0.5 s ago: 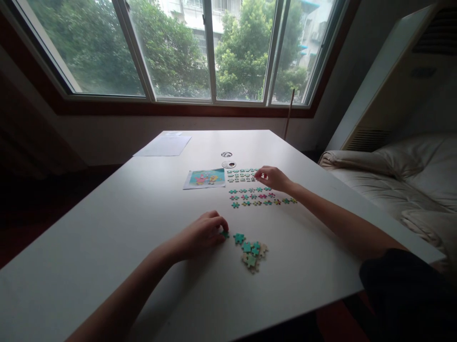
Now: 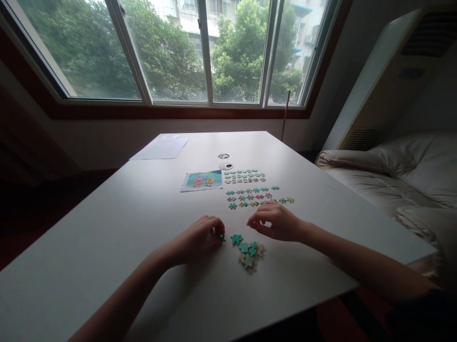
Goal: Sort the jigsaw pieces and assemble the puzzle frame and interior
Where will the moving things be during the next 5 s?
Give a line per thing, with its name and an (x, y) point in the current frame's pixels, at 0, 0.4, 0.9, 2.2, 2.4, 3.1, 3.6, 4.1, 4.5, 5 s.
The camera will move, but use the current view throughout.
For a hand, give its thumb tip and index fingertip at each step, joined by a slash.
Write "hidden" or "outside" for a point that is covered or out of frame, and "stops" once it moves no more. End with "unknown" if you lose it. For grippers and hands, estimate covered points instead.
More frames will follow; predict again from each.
teal jigsaw piece: (222, 237) (231, 226) (237, 228) (284, 182) (284, 187) stops
teal jigsaw edge piece: (236, 239) (236, 239) (236, 239) (236, 239) (236, 239) (237, 238) (237, 238) (236, 223) (237, 221) (243, 216)
left hand: (217, 242)/(220, 239) (229, 225)/(225, 221) (235, 229)/(227, 221) (235, 245)/(243, 239) (235, 244)/(242, 239) (235, 243)/(241, 239) (234, 242)/(239, 240) (235, 224)/(232, 223) (237, 222)/(233, 218) (231, 221)/(231, 219)
right hand: (251, 225)/(249, 227) (244, 229)/(241, 226) (242, 227)/(242, 228) (287, 182)/(287, 181) (287, 187)/(287, 187) (284, 187)/(284, 187) (283, 185)/(281, 185) (247, 227)/(246, 224) (240, 227)/(241, 218) (247, 221)/(247, 215)

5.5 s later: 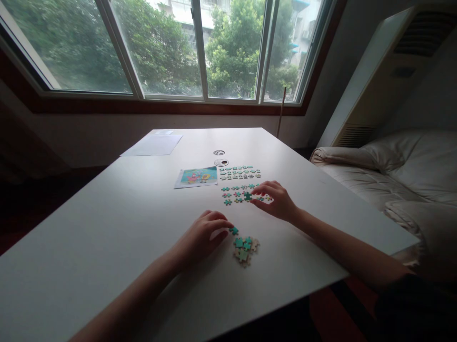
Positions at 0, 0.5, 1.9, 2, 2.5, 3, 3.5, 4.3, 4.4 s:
teal jigsaw edge piece: (248, 197) (257, 173) (255, 167) stops
teal jigsaw edge piece: (234, 231) (233, 231) (228, 213) (227, 214) (228, 211) (228, 210) (249, 192) (264, 165) (265, 166)
left hand: (227, 232)/(236, 230) (226, 232)/(237, 227) (228, 218)/(231, 214) (229, 215)/(227, 213) (226, 211)/(224, 211) (225, 210)/(226, 214) (223, 221)/(227, 224) (227, 230)/(232, 232) (226, 229)/(232, 231)
right hand: (252, 201)/(253, 196) (260, 176)/(260, 172) (243, 199)/(240, 199) (241, 210)/(239, 210) (232, 217)/(235, 212) (237, 213)/(236, 212) (256, 193)/(255, 192) (268, 167)/(268, 168) (267, 167)/(268, 167)

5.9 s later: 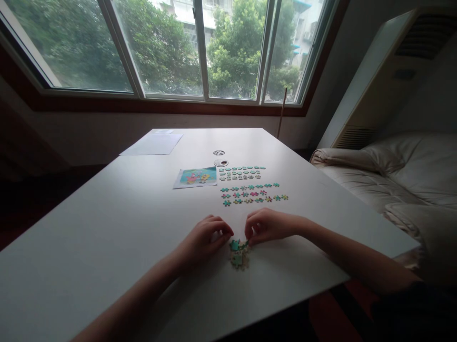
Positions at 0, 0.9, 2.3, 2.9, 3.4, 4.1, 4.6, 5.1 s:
teal jigsaw piece: (246, 243) (234, 225) (275, 183) (285, 184) stops
teal jigsaw edge piece: (235, 245) (235, 245) (232, 244) (231, 239) (228, 223) (230, 223) (242, 199) (256, 182)
left hand: (228, 234)/(233, 238) (229, 227)/(229, 232) (231, 247)/(234, 243) (223, 238)/(228, 239) (226, 223)/(224, 219) (228, 223)/(225, 218) (222, 229)/(228, 229) (227, 242)/(244, 249)
right hand: (252, 247)/(250, 242) (239, 226)/(241, 225) (279, 183)/(280, 183) (288, 185)/(289, 185) (255, 200)/(253, 200) (237, 223)/(237, 223) (250, 200)/(249, 201) (261, 183)/(260, 184)

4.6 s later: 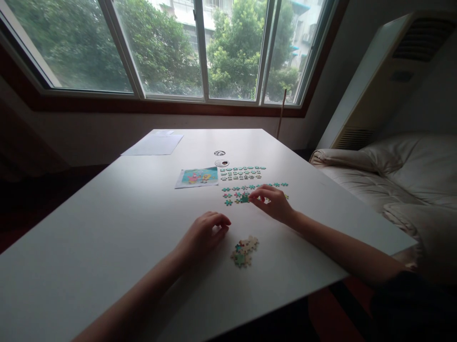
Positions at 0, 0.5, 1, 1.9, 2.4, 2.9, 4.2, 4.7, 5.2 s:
teal jigsaw edge piece: (245, 198) (257, 181) (268, 174) stops
pink patterned jigsaw piece: hidden hidden hidden (247, 242) (248, 242) (247, 234) (242, 223) (255, 192) (257, 190)
green jigsaw piece with beige back: (253, 241) (253, 241) (253, 241) (253, 241) (253, 241) (253, 241) (253, 241) (243, 231) (236, 231)
left hand: (225, 227)/(230, 227) (230, 240)/(247, 247) (231, 240)/(248, 245) (234, 236)/(241, 240) (242, 273)/(240, 252) (238, 231)/(239, 237) (235, 225)/(238, 228) (229, 234)/(242, 233) (230, 231)/(232, 232)
right hand: (252, 199)/(251, 199) (262, 183)/(262, 183) (271, 174)/(271, 175) (257, 200)/(254, 198) (255, 249)/(250, 239) (251, 233)/(251, 233) (250, 221)/(248, 221) (262, 194)/(261, 193) (264, 190)/(263, 190)

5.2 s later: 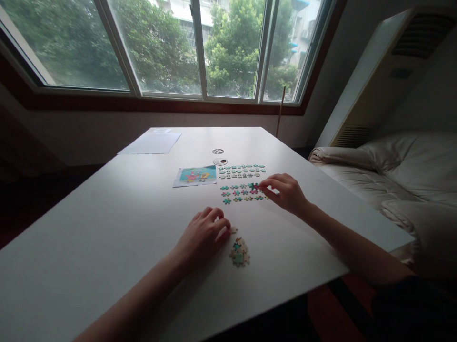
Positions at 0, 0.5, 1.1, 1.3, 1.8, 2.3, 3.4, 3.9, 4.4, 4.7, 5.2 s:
pink patterned jigsaw piece: (255, 188) (268, 186) (271, 191) stops
green jigsaw piece with beige back: (233, 230) (232, 227) (232, 219) (232, 215) (233, 217) (235, 216) (263, 175) stops
yellow-green patterned jigsaw piece: hidden hidden hidden hidden (239, 241) (239, 241) (239, 241) (239, 242) (236, 222) (231, 214) (233, 216)
left hand: (228, 229)/(230, 231) (228, 228)/(229, 231) (227, 218)/(227, 226) (228, 215)/(229, 223) (231, 219)/(231, 229) (231, 220)/(231, 227) (227, 232)/(231, 236) (233, 244)/(249, 246) (234, 224)/(237, 224) (232, 216)/(232, 219) (236, 218)/(234, 226)
right hand: (262, 188)/(261, 189) (271, 185)/(271, 186) (265, 192)/(264, 192) (245, 214)/(246, 212) (238, 226)/(237, 216) (239, 222)/(238, 212) (265, 177)/(265, 175) (257, 201)/(253, 199) (245, 222)/(241, 222) (237, 225)/(236, 211) (236, 225)/(236, 215)

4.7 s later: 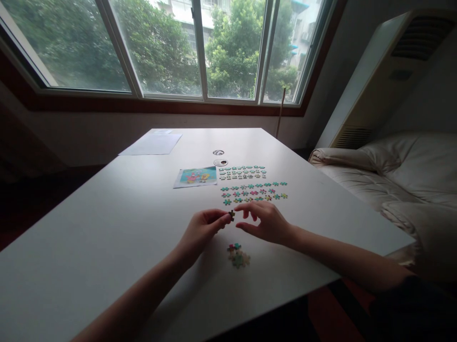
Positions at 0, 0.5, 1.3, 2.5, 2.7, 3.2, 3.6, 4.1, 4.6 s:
yellow-green patterned jigsaw piece: (231, 215) (233, 217) (252, 189) (268, 176) stops
red and teal jigsaw piece: (234, 247) (234, 247) (234, 247) (234, 247) (234, 247) (240, 237) (240, 231) (238, 232) (234, 220)
left hand: (232, 216)/(233, 219) (236, 218)/(234, 226) (227, 225)/(233, 228) (224, 223)/(229, 227) (223, 227)/(227, 230) (222, 228)/(226, 233) (229, 235)/(235, 236) (233, 234)/(236, 236) (230, 222)/(230, 226)
right hand: (238, 226)/(236, 212) (237, 226)/(236, 215) (255, 194)/(254, 187) (258, 202)/(254, 200) (247, 244)/(238, 239) (245, 244)/(239, 239) (245, 235)/(242, 228) (243, 234)/(242, 231) (242, 220)/(242, 217)

